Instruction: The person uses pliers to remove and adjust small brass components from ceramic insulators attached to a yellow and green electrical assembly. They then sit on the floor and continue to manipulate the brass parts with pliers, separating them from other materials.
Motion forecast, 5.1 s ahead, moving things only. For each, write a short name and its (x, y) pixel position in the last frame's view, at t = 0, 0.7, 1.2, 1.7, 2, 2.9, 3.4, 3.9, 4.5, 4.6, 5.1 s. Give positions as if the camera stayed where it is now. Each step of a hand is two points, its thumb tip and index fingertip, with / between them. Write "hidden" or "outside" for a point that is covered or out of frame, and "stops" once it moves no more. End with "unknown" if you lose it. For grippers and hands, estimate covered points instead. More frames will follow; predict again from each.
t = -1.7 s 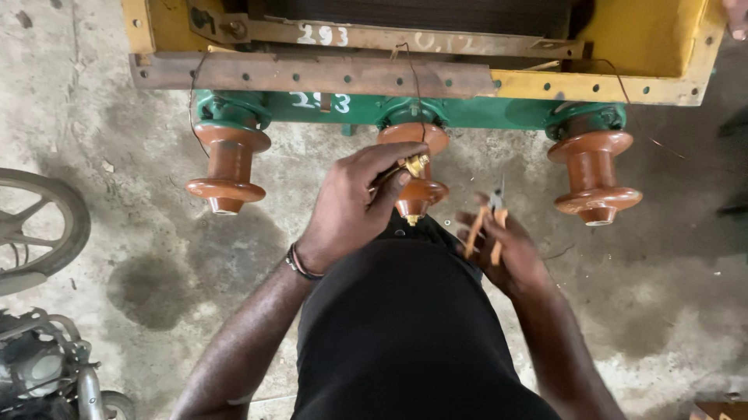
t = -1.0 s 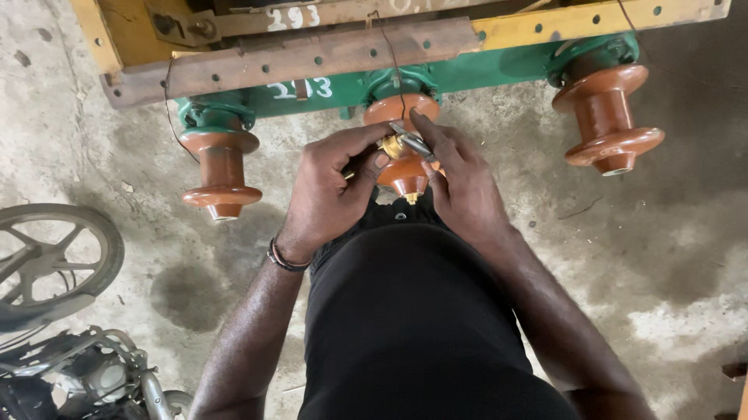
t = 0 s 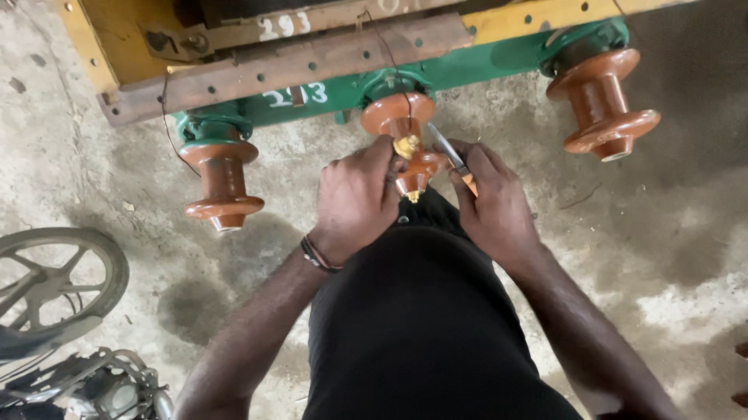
orange-handled needle-nose pliers: (455, 161) (408, 141) (426, 142) (434, 147) (442, 138) (396, 131) (419, 130) (442, 150) (443, 183) (434, 184) (428, 201)
brass terminal stud on copper lead: (404, 147) (380, 145) (410, 139) (420, 130) (416, 119) (381, 119) (405, 111) (415, 135) (384, 186) (381, 186) (336, 157)
left hand: (392, 160)/(388, 160) (376, 158)/(371, 161) (403, 167)/(399, 149) (400, 180)/(382, 152) (397, 174)/(379, 130) (354, 145)/(350, 141) (388, 166)/(379, 147) (392, 168)/(382, 143) (392, 207)/(372, 181) (391, 211)/(369, 182) (367, 241)/(338, 204)
right hand: (454, 175)/(448, 149) (391, 143)/(405, 119) (413, 143)/(416, 128) (423, 161)/(425, 147) (435, 154)/(429, 137) (388, 139)/(387, 124) (412, 153)/(407, 133) (439, 168)/(444, 153) (431, 195)/(438, 202) (419, 197)/(430, 206) (415, 209)/(426, 217)

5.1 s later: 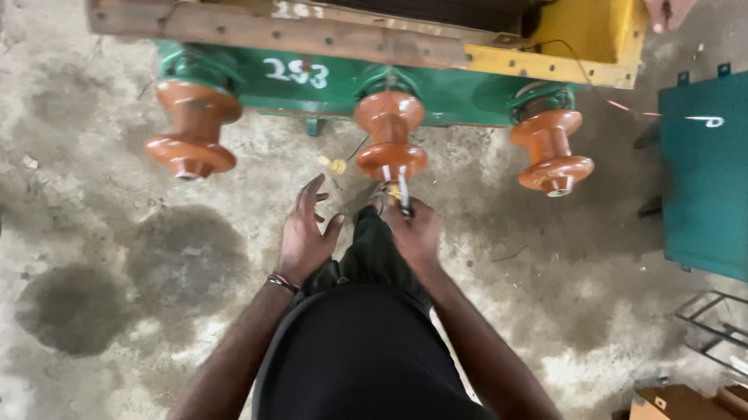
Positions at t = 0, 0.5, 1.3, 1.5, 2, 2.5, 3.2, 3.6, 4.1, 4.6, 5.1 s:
orange-handled needle-nose pliers: (404, 197) (374, 292) (57, 196) outside outside outside outside outside outside outside outside
shiny brass terminal stud: (394, 190) (330, 301) outside outside outside outside outside outside outside outside outside
left hand: (342, 220)/(323, 177) (325, 292)/(328, 275) outside outside outside outside outside outside outside outside outside
right hand: (392, 202)/(398, 214) (353, 294)/(363, 298) (44, 219)/(54, 209) outside outside outside outside outside outside outside outside

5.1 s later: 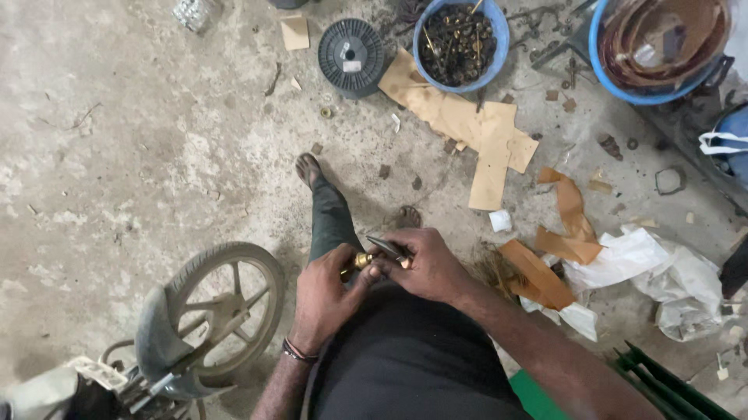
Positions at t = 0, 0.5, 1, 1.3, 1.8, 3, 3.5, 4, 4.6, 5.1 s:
orange-handled needle-nose pliers: (392, 251) (236, 4) outside outside outside outside outside outside outside outside
shiny brass terminal stud: (361, 260) (188, 36) outside outside outside outside outside outside outside outside
left hand: (374, 266)/(354, 262) (193, 35)/(194, 55) outside outside outside outside outside outside outside outside
right hand: (373, 263)/(373, 245) (219, 15)/(232, 14) outside outside outside outside outside outside outside outside

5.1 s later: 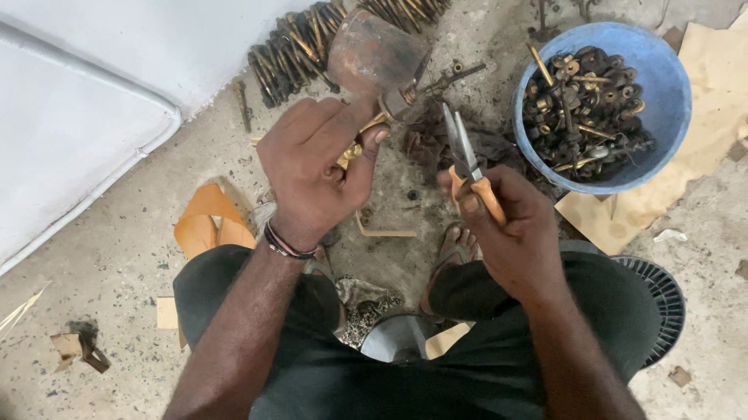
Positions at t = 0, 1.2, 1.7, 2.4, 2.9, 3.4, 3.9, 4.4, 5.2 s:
orange-handled needle-nose pliers: (470, 170) (466, 164) (467, 177) (467, 166) (470, 165) (589, 143) (464, 166) (464, 175) (450, 192)
shiny brass terminal stud: (348, 154) (375, 163) (378, 177) (364, 160) (371, 163) (384, 145) (375, 160) (288, 172) (355, 171)
tarnished brass stud with dark rubber cap: (380, 117) (403, 134) (410, 151) (401, 150) (417, 162) (430, 128) (406, 133) (412, 138) (383, 186)
left hand: (378, 130)/(372, 104) (394, 148)/(394, 128) (399, 165)/(401, 143) (397, 144)/(396, 143) (402, 147)/(409, 169) (415, 136)/(417, 135) (399, 145)/(397, 125) (401, 156)/(398, 128) (411, 162)/(420, 177)
right hand: (467, 195)/(460, 182) (442, 207)/(477, 158) (470, 199)/(478, 169) (486, 199)/(485, 164) (486, 187)/(504, 169) (513, 167)/(524, 137) (468, 198)/(477, 135) (461, 204)/(468, 170) (469, 205)/(471, 177)

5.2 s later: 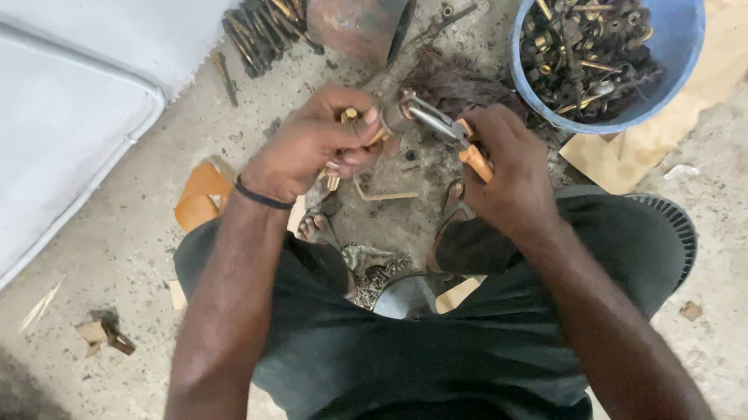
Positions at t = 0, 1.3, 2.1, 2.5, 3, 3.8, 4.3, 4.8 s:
orange-handled needle-nose pliers: (453, 136) (497, 108) (489, 113) stops
shiny brass terminal stud: (348, 118) (353, 80) (372, 107) (375, 109) (380, 113) stops
tarnished brass stud with dark rubber cap: (380, 132) (414, 103) (419, 94) (426, 91) (426, 87) (419, 102) (422, 92) (414, 91)
left hand: (407, 101)/(418, 118) (398, 65)/(398, 65) (415, 90)/(411, 94) (417, 92)/(407, 100) (424, 97)/(413, 95) (421, 94)/(425, 99) (422, 96)/(422, 90) (424, 93)/(414, 83)
right hand: (474, 149)/(475, 118) (494, 133)/(498, 107) (489, 138)/(494, 112) (489, 138)/(493, 110) (490, 138)/(495, 111) (486, 141)/(491, 115) stops

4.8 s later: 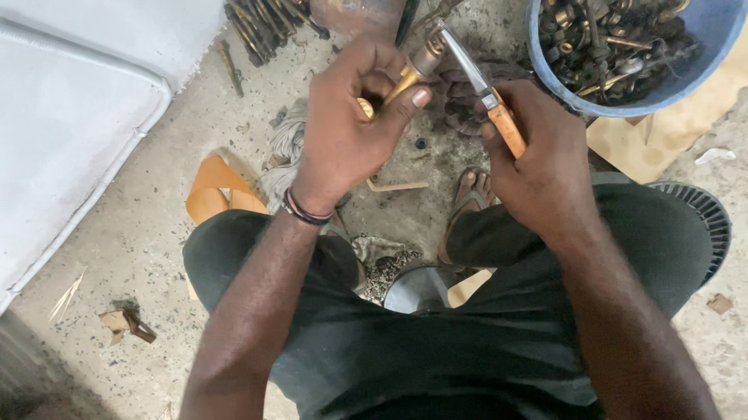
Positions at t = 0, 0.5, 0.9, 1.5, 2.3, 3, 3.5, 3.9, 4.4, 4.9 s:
orange-handled needle-nose pliers: (487, 98) (488, 95) (499, 88) (462, 113) (478, 114) (497, 107) (529, 104) (534, 77) (487, 110) (465, 106)
shiny brass terminal stud: (365, 108) (373, 110) (363, 108) (347, 106) (361, 112) (390, 131) (364, 147) (375, 139) (395, 109) (418, 161)
tarnished brass stud with dark rubber cap: (406, 81) (407, 76) (382, 97) (360, 77) (389, 115) (396, 109) (419, 100) (435, 85) (410, 89) (387, 94)
left hand: (417, 82)/(406, 71) (416, 80)/(401, 74) (394, 66)/(406, 81) (412, 77)/(394, 58) (395, 88)/(407, 87) (370, 72)/(377, 34) (377, 51)/(396, 54) (326, 42)/(372, 77) (346, 48)/(387, 67) (418, 83)/(440, 104)
right hand: (488, 128)/(489, 98) (483, 127)/(487, 98) (490, 124)/(493, 103) (461, 145)/(461, 123) (425, 163)/(444, 129) (441, 155)/(458, 118) (475, 126)/(503, 109) (483, 119)/(493, 103) (470, 123)/(471, 91) (432, 126)/(456, 111)

